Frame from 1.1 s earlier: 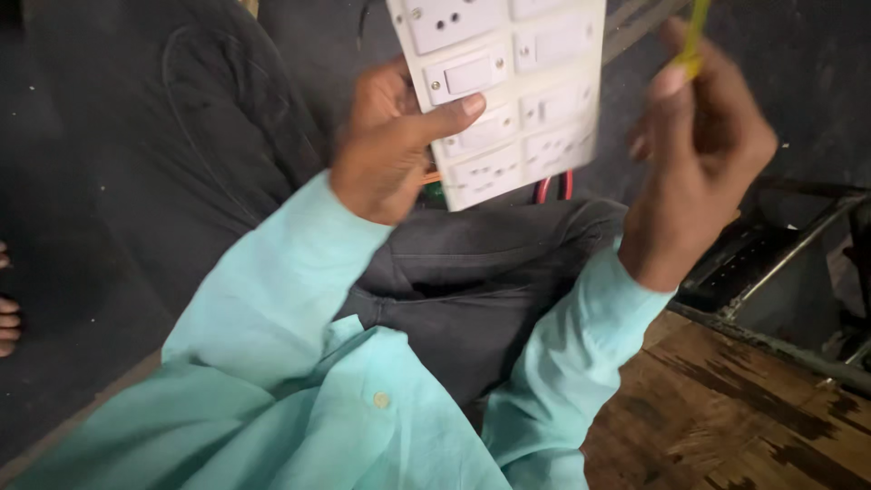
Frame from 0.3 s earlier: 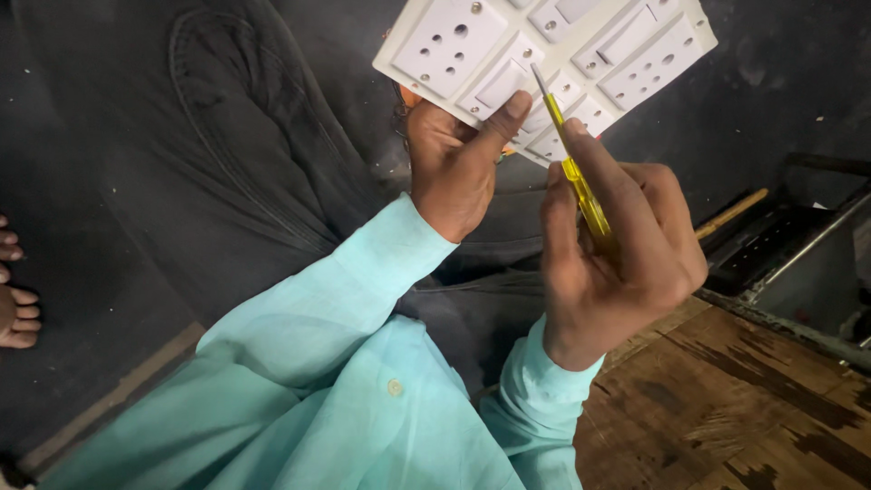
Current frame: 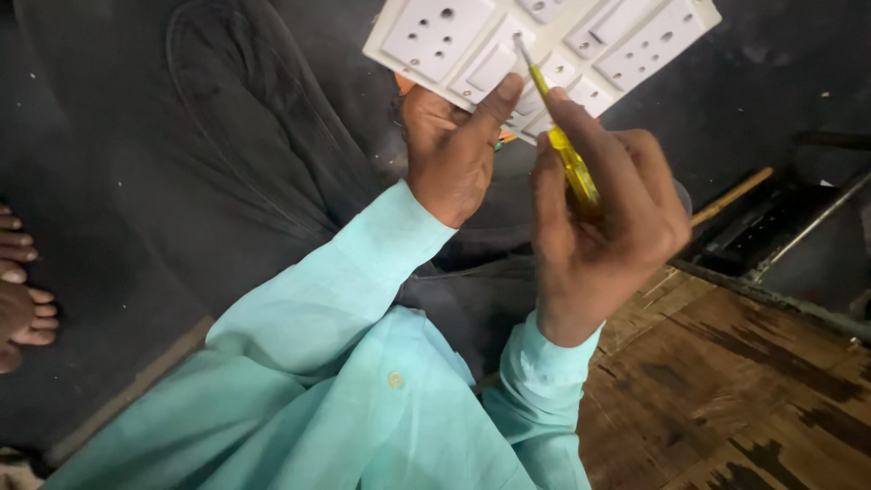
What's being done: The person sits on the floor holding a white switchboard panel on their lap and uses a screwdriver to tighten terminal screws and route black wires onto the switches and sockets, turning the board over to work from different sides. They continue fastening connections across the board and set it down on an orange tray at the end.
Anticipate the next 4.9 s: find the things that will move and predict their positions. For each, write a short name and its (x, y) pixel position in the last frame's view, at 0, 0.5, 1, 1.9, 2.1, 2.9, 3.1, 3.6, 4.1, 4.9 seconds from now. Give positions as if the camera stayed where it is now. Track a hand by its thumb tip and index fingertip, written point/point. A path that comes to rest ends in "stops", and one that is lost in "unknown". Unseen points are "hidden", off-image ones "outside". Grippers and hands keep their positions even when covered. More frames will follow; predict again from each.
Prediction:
white switchboard panel: (544, 30) outside outside outside outside outside outside outside outside (609, 12)
yellow screwdriver: (562, 139) (597, 24) outside outside outside outside outside outside outside (648, 21)
left hand: (511, 89)/(507, 66) (530, 0)/outside outside (522, 7)/outside (524, 5)/outside (515, 17)/outside (518, 27)/outside (519, 30)/outside (527, 35)/outside (595, 42)/(599, 5)
right hand: (553, 148)/(569, 106) (600, 49)/(591, 14) (581, 41)/(592, 7) outside outside (565, 9)/(596, 14) (586, 11)/outside (582, 18)/outside (599, 10)/(617, 4) (660, 15)/(686, 22)

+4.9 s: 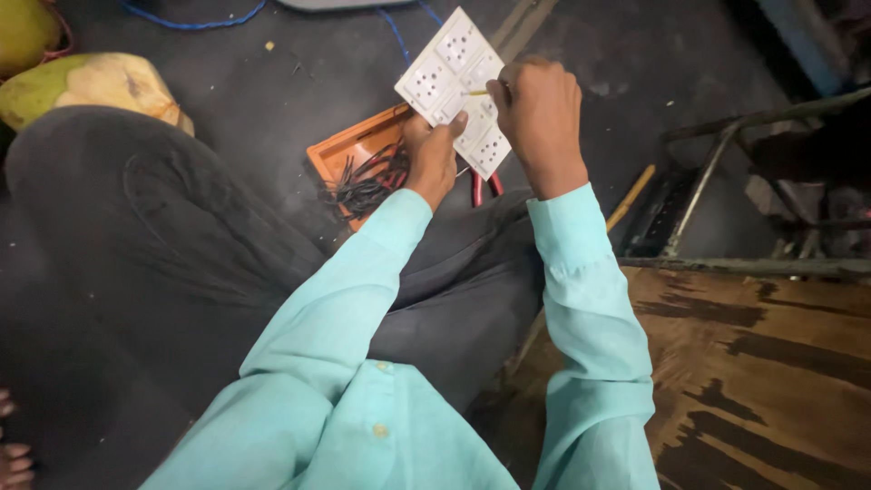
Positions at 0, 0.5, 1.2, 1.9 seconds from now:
white switchboard panel: (468, 93) (452, 88) (452, 90) (446, 98)
yellow screwdriver: (487, 93) (475, 90) stops
left hand: (467, 114)/(460, 90) (449, 115)/(443, 98) (446, 113)/(440, 102) (446, 118)/(440, 105)
right hand: (493, 87)/(512, 87) (465, 89)/(475, 81) (472, 95)/(475, 80) (460, 100)/(473, 82)

